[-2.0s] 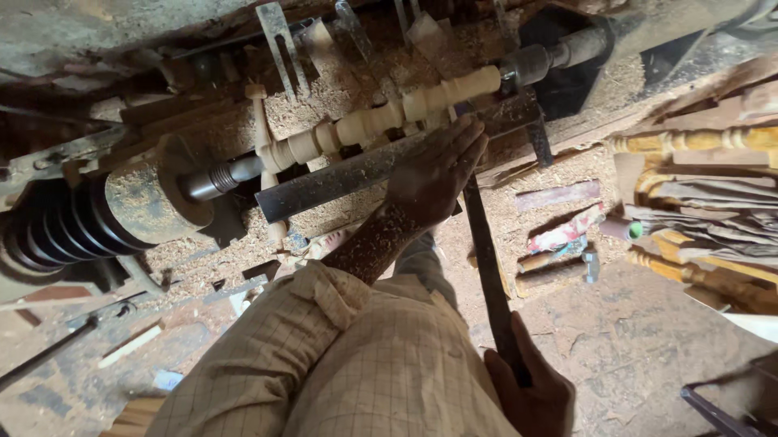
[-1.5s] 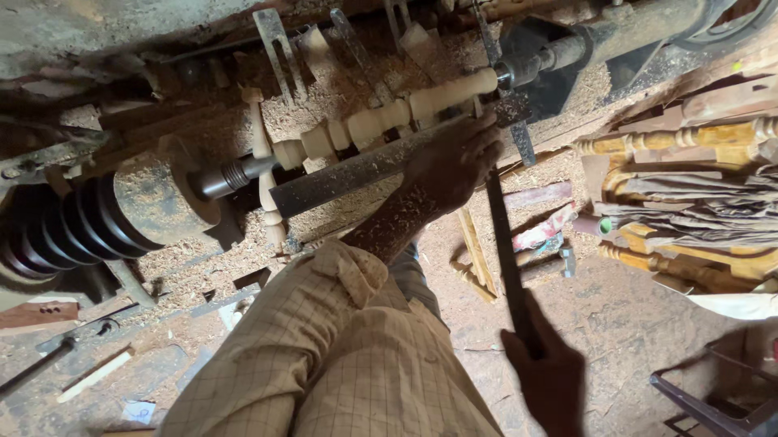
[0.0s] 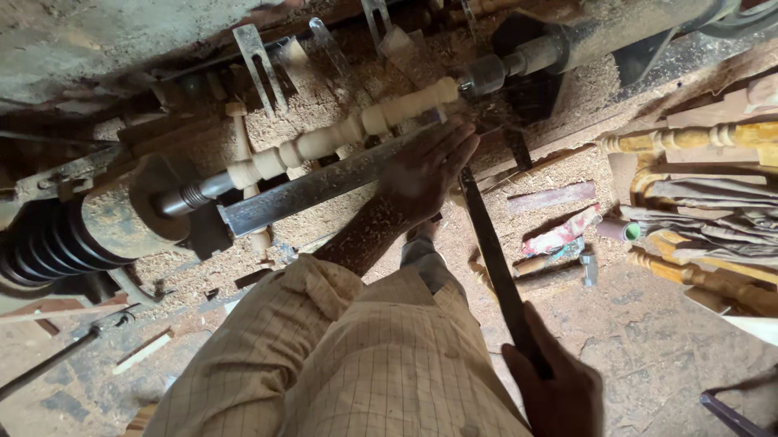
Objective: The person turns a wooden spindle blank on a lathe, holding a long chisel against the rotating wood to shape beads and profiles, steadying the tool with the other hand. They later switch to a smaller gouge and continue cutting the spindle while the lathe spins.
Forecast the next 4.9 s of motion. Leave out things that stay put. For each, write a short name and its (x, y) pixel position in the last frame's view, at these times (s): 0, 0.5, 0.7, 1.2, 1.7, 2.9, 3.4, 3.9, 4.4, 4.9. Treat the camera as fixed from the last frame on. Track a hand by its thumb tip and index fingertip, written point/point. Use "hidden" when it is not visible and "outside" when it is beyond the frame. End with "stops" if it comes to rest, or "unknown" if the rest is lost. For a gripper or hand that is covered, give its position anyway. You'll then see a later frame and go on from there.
long dark metal chisel: (491, 249) (490, 252) (515, 243) (562, 187) (554, 201) (496, 245) (535, 197) (522, 183) (526, 196) (499, 234)
left hand: (464, 159)/(470, 136) (472, 150)/(476, 125) (471, 157)/(481, 138) (465, 151)/(470, 128) (469, 153)/(468, 130) (406, 140)/(422, 134) (431, 152)/(442, 135) (416, 160)/(429, 127) (425, 142)/(441, 121) (442, 163)/(450, 141)
right hand: (505, 350)/(532, 306) (492, 354)/(524, 311) (541, 345)/(564, 298) (635, 251)/(625, 212) (622, 286)/(619, 241) (525, 341)/(551, 292) (608, 266)/(603, 218) (609, 243)/(597, 200) (609, 264)/(603, 216) (551, 327)/(562, 279)

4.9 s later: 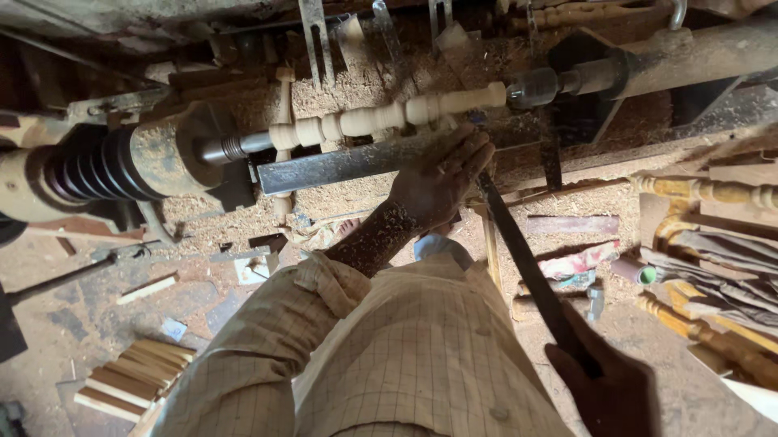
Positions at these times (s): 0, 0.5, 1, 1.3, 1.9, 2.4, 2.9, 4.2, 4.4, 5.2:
long dark metal chisel: (518, 249) (477, 262) (512, 258) (546, 242) (540, 245) (487, 252) (529, 250) (522, 236) (507, 250) (505, 251)
left hand: (476, 167)/(489, 147) (493, 166)/(501, 146) (493, 162)/(511, 145) (491, 163)/(505, 144) (484, 154)/(496, 141) (502, 157)/(514, 139) (500, 164)/(513, 150) (453, 173)/(473, 147) (451, 177)/(472, 149) (456, 164)/(474, 154)
right hand: (549, 350)/(571, 306) (452, 361)/(492, 335) (504, 368)/(545, 330) (579, 354)/(606, 309) (575, 349)/(596, 302) (454, 346)/(499, 315) (536, 360)/(571, 315) (571, 333)/(586, 282) (540, 351)/(560, 302) (533, 358)/(558, 307)

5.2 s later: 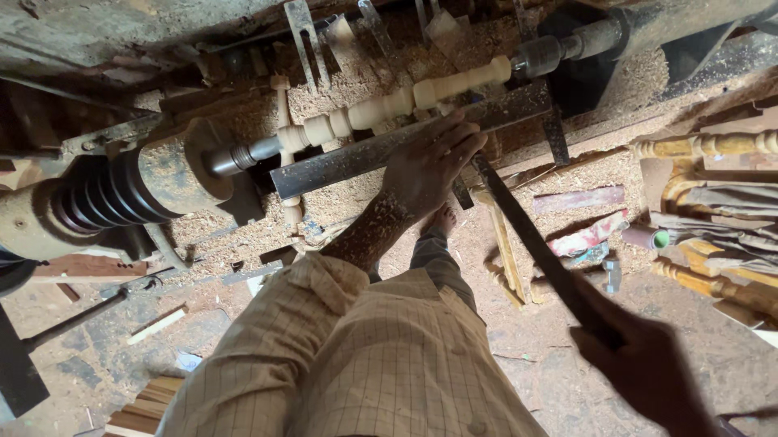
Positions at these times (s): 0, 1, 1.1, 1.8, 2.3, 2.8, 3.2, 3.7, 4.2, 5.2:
long dark metal chisel: (524, 228) (526, 236) (520, 237) (493, 251) (469, 250) (513, 241) (574, 216) (526, 235) (502, 230) (597, 199)
left hand: (462, 149)/(479, 136) (447, 157)/(471, 133) (450, 156)/(471, 133) (462, 158)/(478, 132) (463, 152)/(485, 124) (480, 150)/(493, 131) (483, 139)/(492, 122) (497, 142)/(498, 118) (507, 132)/(524, 107) (508, 133)/(520, 115)
right hand: (568, 333)/(585, 277) (577, 338)/(585, 283) (568, 343)/(577, 290) (510, 357)/(535, 310) (457, 351)/(492, 309) (532, 349)/(559, 300) (623, 300)/(637, 248) (545, 342)/(571, 297) (482, 329)/(522, 292) (668, 292)/(667, 236)

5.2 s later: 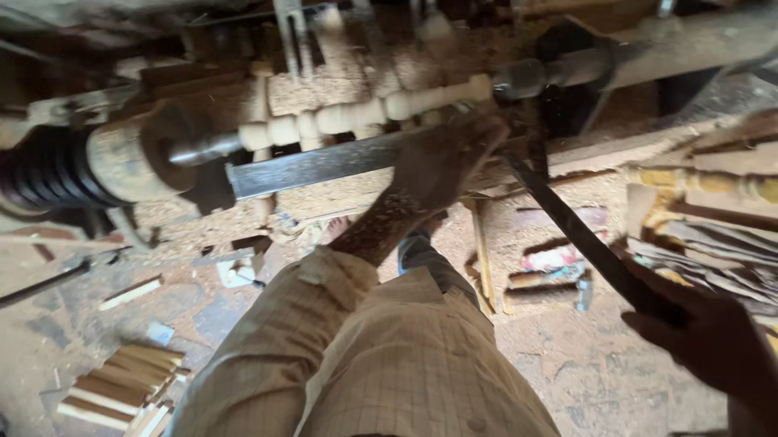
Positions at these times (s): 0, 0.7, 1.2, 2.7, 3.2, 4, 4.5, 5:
long dark metal chisel: (571, 226) (511, 251) (492, 251) (592, 162) (565, 154) (575, 233) (472, 240) (405, 269)
left hand: (489, 148)/(504, 131) (483, 150)/(498, 125) (496, 152)/(509, 130) (476, 119)/(486, 98) (450, 117)/(437, 97) (499, 203)/(509, 166) (400, 207)/(397, 173) (400, 178)/(417, 156)
right hand: (629, 325)/(638, 269) (516, 357)/(549, 318) (468, 352)/(514, 316) (668, 221)/(650, 173) (645, 201)/(623, 152) (639, 325)/(648, 288) (501, 345)/(519, 307) (394, 378)/(427, 326)

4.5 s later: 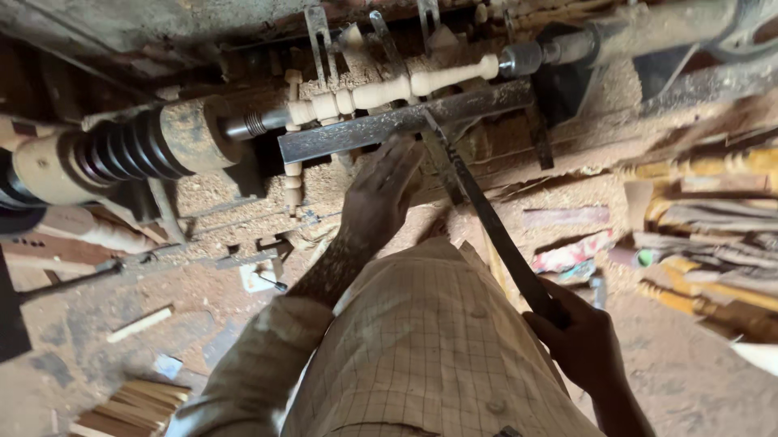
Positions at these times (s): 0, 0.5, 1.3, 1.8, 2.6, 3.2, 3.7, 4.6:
long dark metal chisel: (489, 221) (427, 242) (400, 239) (392, 233) (424, 227) (488, 239) (434, 150) (417, 161)
wide chisel with blue collar and wooden handle: (459, 66) (459, 66) (459, 66) (459, 66) (459, 66) (459, 66) (459, 66) (474, 109)
left hand: (423, 185)/(421, 150) (420, 164)/(436, 140) (405, 147)/(424, 127) (398, 142)/(429, 126) (411, 141)/(433, 124) (319, 272)/(307, 247) (360, 361)/(344, 357) (299, 288)/(279, 276)
right hand: (527, 318)/(540, 281) (427, 345)/(455, 297) (374, 336)/(415, 283) (364, 330)/(411, 280) (418, 327)/(447, 277) (518, 331)/(523, 290) (436, 179)/(433, 153) (473, 121)/(469, 125)

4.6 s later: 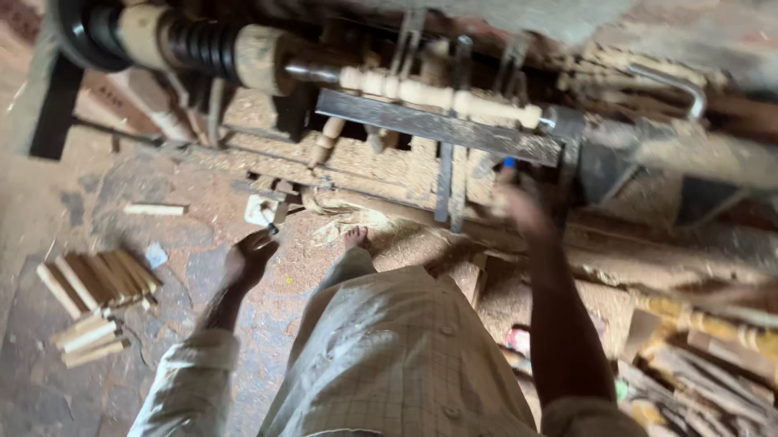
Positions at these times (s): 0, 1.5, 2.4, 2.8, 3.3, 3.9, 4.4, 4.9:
wide chisel with blue collar and wooden handle: (509, 153) (399, 236) (366, 185) (366, 184) (379, 184) (422, 187) (418, 191) (364, 181)
left hand: (288, 234)/(278, 217) (345, 148)/(356, 149) (374, 159)/(383, 136) (371, 155)/(384, 136) (373, 147)/(390, 134) (392, 159)/(403, 137) (395, 170)/(399, 139) (371, 159)/(383, 134)
right hand: (504, 164)/(500, 166) (373, 277)/(409, 252) (327, 238)/(378, 191) (327, 236)/(377, 190) (354, 235)/(392, 191) (436, 246)/(439, 192) (426, 252)/(439, 198) (318, 238)/(374, 182)

